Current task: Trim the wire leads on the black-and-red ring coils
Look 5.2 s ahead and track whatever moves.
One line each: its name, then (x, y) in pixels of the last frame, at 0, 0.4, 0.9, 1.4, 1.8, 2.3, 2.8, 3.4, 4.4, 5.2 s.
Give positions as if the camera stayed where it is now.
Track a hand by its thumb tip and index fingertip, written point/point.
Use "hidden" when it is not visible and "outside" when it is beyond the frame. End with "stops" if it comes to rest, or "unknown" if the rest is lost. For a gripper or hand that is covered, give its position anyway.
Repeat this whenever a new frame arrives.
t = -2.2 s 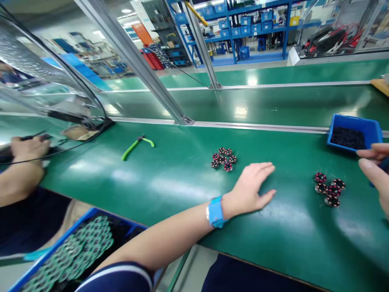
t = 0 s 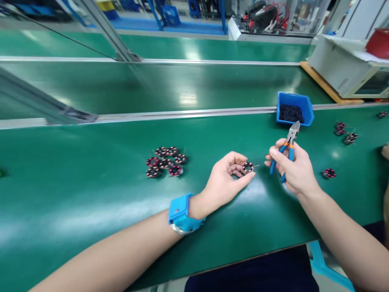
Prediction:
blue and orange wire cutters: (288, 146) (260, 152) (259, 154) (259, 154) (261, 158) (256, 168) (253, 177) (253, 174) (255, 172) (252, 165)
black and copper ring coil: (248, 167) (231, 174) (234, 176) (235, 176) (235, 176) (237, 178) (234, 178) (237, 171) (237, 174) (232, 167)
left hand: (257, 175)/(251, 165) (244, 181)/(237, 172) (244, 183)/(242, 173) (244, 183)/(243, 173) (244, 184)/(241, 173) (245, 185)/(241, 177) (243, 186)/(242, 175) (239, 181)/(238, 153) (216, 152)/(219, 156) (241, 174)/(237, 162)
right hand: (269, 150)/(277, 145) (241, 157)/(251, 152) (243, 162)/(251, 157) (243, 163)/(251, 157) (247, 170)/(247, 162) (247, 174)/(246, 173) (246, 180)/(243, 176) (244, 179)/(240, 169) (238, 182)/(239, 168) (234, 177)/(237, 167)

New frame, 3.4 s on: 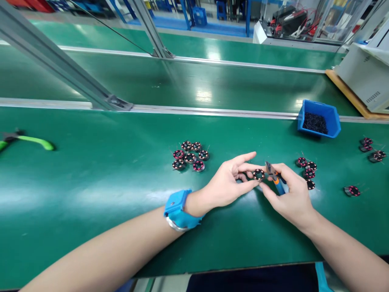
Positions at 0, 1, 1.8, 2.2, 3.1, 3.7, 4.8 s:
blue and orange wire cutters: (275, 179) (278, 178) (275, 170) (288, 195) (282, 195) stops
black and copper ring coil: (259, 174) (256, 177) (254, 169) (252, 184) (252, 186) (252, 185) (251, 189)
left hand: (261, 185)/(260, 156) (244, 153)/(245, 157) (265, 179)/(260, 165) (261, 198)/(265, 183) (261, 197)/(266, 185) (261, 197)/(266, 185) (261, 200)/(264, 187)
right hand: (265, 183)/(263, 173) (259, 185)/(262, 171) (256, 180)/(260, 170) (283, 206)/(274, 202) (278, 205)/(274, 207) (277, 200)/(276, 210) (279, 204)/(275, 210)

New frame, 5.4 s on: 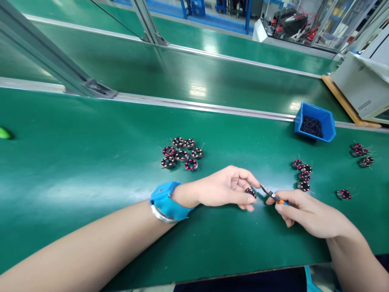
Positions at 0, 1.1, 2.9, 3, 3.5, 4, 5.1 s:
blue and orange wire cutters: (277, 199) (276, 198) (360, 158) (386, 143) (306, 117) (309, 113) (280, 164)
black and copper ring coil: (250, 193) (251, 198) (177, 148) stops
black and red ring coil: (298, 165) (298, 165) (298, 165) (298, 165) (296, 163) (251, 172) (250, 175)
left hand: (259, 205)/(261, 191) (258, 209)/(260, 199) (250, 166)/(252, 151) (262, 176)/(268, 160) (291, 168)/(300, 149) (256, 180)/(251, 171) (259, 183)/(256, 174)
right hand: (274, 206)/(272, 215) (275, 209)/(269, 212) (354, 165)/(335, 149) (372, 144)/(359, 133) (310, 127)/(310, 119) (310, 128)/(310, 121) (264, 164)/(270, 160)

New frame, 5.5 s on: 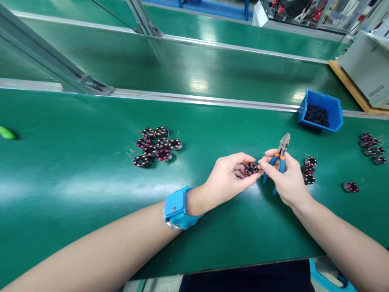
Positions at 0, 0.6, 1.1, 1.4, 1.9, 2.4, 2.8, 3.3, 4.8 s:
blue and orange wire cutters: (280, 157) (280, 164) (278, 172) (271, 180) (282, 160) (273, 165) (279, 164) (279, 164) (293, 171)
black and red ring coil: (252, 168) (252, 169) (253, 176) (250, 172) (265, 170) (255, 177) (264, 172) (265, 167) (262, 186)
left hand: (262, 177)/(258, 167) (261, 178)/(256, 168) (263, 183)/(261, 175) (262, 178)/(260, 168) (269, 199)/(260, 162) (263, 165)/(251, 178) (263, 162)/(246, 173) (265, 182)/(262, 159) (261, 201)/(262, 184)
right hand: (260, 163)/(267, 156) (264, 170)/(265, 163) (265, 174)/(262, 169) (266, 181)/(259, 170) (264, 173)/(266, 161) (259, 178)/(261, 168) (261, 174)/(265, 165) (261, 171)/(266, 163) (283, 185)/(278, 177)

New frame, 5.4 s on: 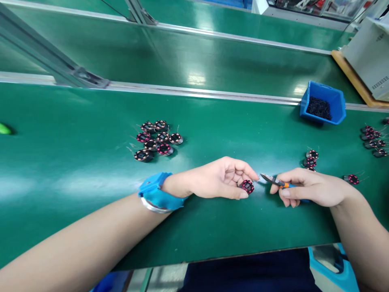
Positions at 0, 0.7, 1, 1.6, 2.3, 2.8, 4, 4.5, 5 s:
blue and orange wire cutters: (281, 184) (281, 186) (281, 185) (278, 186) (278, 187) (278, 187) hidden hidden outside
left hand: (249, 202)/(261, 183) (250, 200)/(262, 183) (249, 202)/(262, 184) (250, 205)/(260, 187) (249, 204)/(259, 187) (248, 204)/(259, 187) (189, 142)/(189, 138) (233, 165)/(229, 146) (300, 180)/(294, 158)

